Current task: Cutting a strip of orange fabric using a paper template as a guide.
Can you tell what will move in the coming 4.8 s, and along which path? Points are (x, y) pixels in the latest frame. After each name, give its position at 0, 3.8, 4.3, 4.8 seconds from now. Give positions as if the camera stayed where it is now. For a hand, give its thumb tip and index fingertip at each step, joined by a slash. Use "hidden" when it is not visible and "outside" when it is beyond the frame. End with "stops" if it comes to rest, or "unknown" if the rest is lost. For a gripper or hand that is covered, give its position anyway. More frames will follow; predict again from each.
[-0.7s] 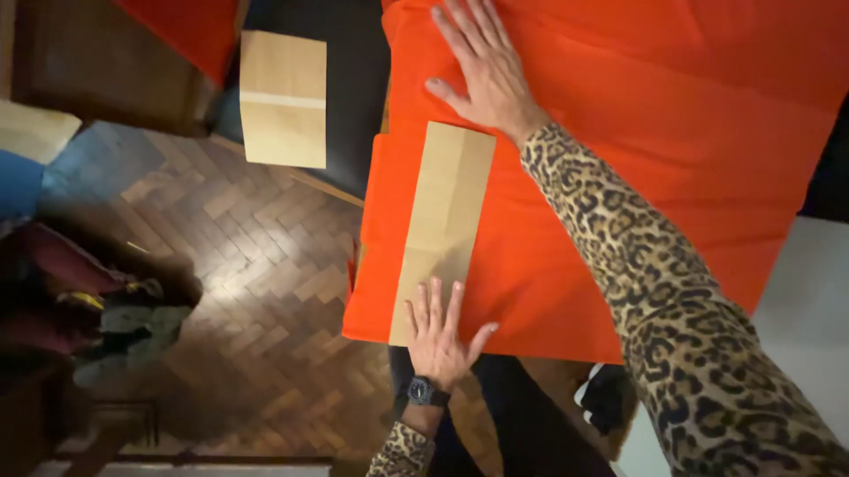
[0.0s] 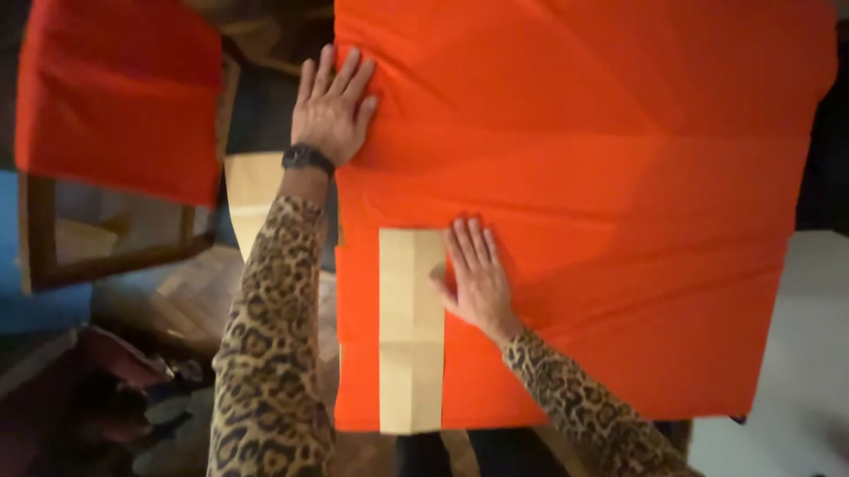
large orange fabric: (570, 199) (548, 213) (545, 208) (542, 203)
left hand: (371, 98)/(366, 60) (630, 61)/(618, 41) unknown
right hand: (434, 274)/(451, 225) (628, 372)/(675, 327) unknown

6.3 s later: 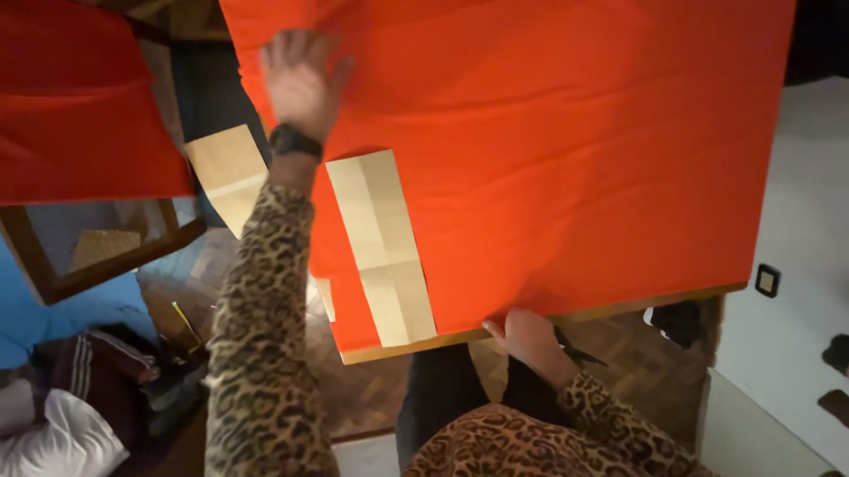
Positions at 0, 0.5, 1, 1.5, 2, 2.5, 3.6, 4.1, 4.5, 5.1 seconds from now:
large orange fabric: (531, 146) (531, 144) (539, 112) (521, 66) (514, 69) (501, 76) (523, 103) (511, 105) (519, 113) (557, 192)
long brown paper template strip: (382, 249) (382, 249) (382, 249) (382, 249) (382, 249) (382, 249) (382, 237) (251, 114) hidden hidden
left hand: (349, 64)/(331, 42) (392, 30)/(386, 25) (374, 46)/(358, 19) (357, 100)/(338, 68) (355, 102)/(331, 69) (324, 63)/(300, 30) (404, 184)/(336, 172) (250, 81)/(254, 90) unknown
right hand: (488, 323)/(519, 332) (486, 323)/(516, 329) (550, 255)/(566, 263) outside outside outside outside (689, 67)/(690, 55) (720, 114)/(725, 104) (786, 195)/(787, 180)

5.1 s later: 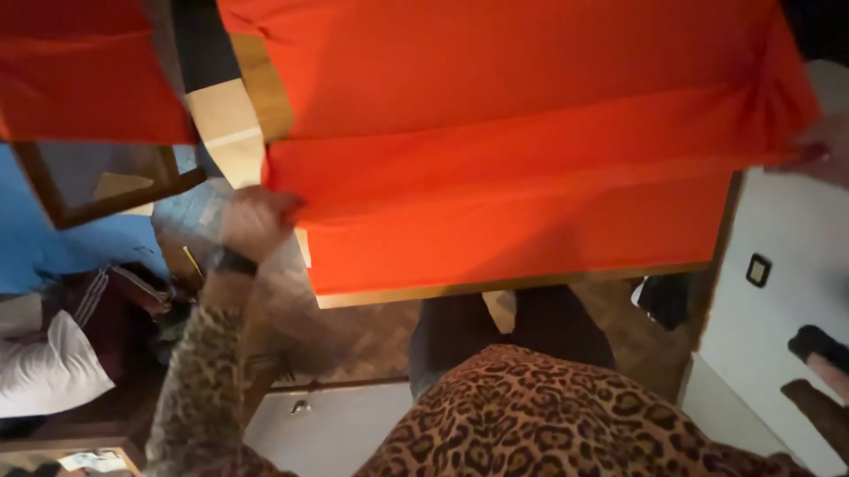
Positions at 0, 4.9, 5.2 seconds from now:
large orange fabric: (524, 139) (492, 92) (479, 71)
left hand: (299, 210)/(297, 200) outside (211, 3)/outside

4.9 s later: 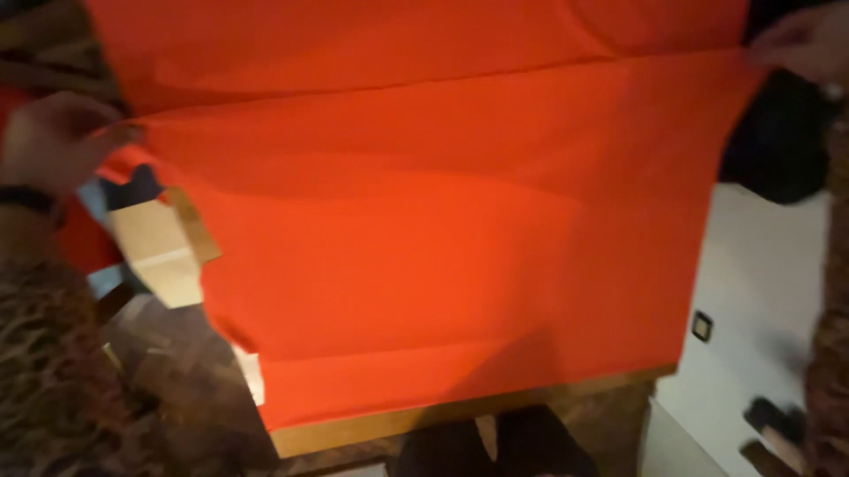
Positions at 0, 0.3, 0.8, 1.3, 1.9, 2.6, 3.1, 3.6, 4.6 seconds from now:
large orange fabric: (444, 192) (429, 187) (412, 179) (416, 199) (426, 194) (432, 175) (437, 173) (449, 171) (465, 197)
black-handled scissors: hidden hidden (771, 253) hidden hidden (557, 415) (590, 432) (593, 429) hidden
left hand: (133, 138)/(113, 134) (123, 137)/(105, 131) (358, 357)/(317, 329) (336, 371)/(271, 365) (323, 341)/(263, 336) (376, 40)/outside (541, 49)/(553, 15) (574, 37)/outside (383, 349)/(342, 325)

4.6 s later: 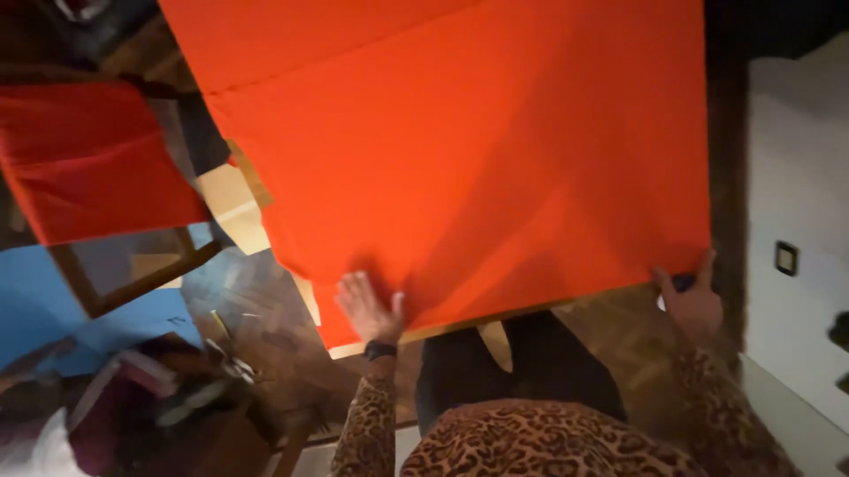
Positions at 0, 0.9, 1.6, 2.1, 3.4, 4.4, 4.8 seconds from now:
large orange fabric: (464, 139) (405, 122) (405, 122) (428, 56) (408, 69) (427, 122) (451, 43)
left hand: (400, 292)/(358, 272) (373, 261)/(327, 242) (327, 136)/(281, 104) (334, 56)/(287, 18) (386, 174)/(348, 144) (388, 252)/(343, 228) (394, 224)/(356, 195)
right hand: (657, 271)/(719, 253) (639, 226)/(668, 215) (474, 160)/(483, 138) (572, 55)/outside outside (626, 195)/(677, 168) (607, 171)/(649, 132)

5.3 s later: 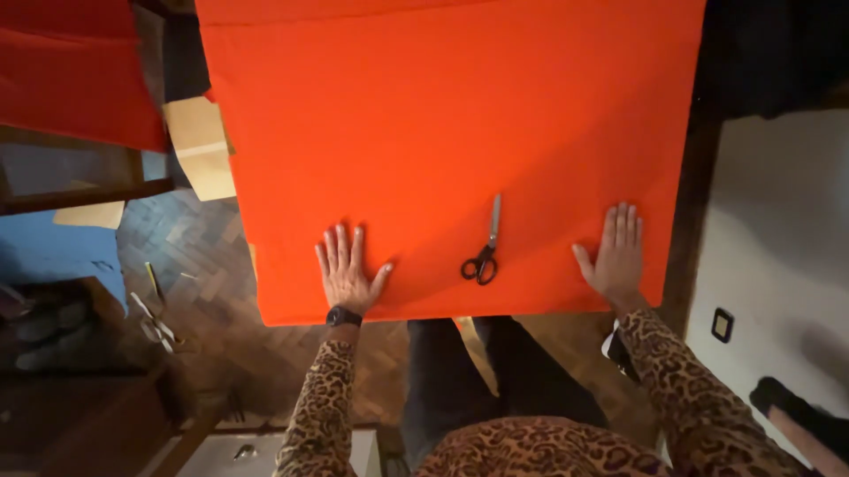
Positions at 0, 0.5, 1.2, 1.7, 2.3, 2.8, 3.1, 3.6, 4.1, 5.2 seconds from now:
long brown paper template strip: outside outside outside outside outside outside (321, 85) (374, 342) (407, 402) (362, 370)
left hand: (391, 264)/(357, 227) (400, 277)/(361, 243) outside outside outside outside (351, 121)/(328, 155) (314, 368)/(312, 381) (292, 376)/(295, 373) (348, 338)/(347, 317)
right hand: (576, 243)/(614, 208) (497, 230)/(516, 197) (548, 172)/(567, 149) (545, 159)/(563, 139) (544, 159)/(564, 140) (533, 151)/(552, 133) (490, 161)/(525, 125) (467, 217)/(468, 221) (548, 277)/(539, 260) (412, 310)/(402, 285)

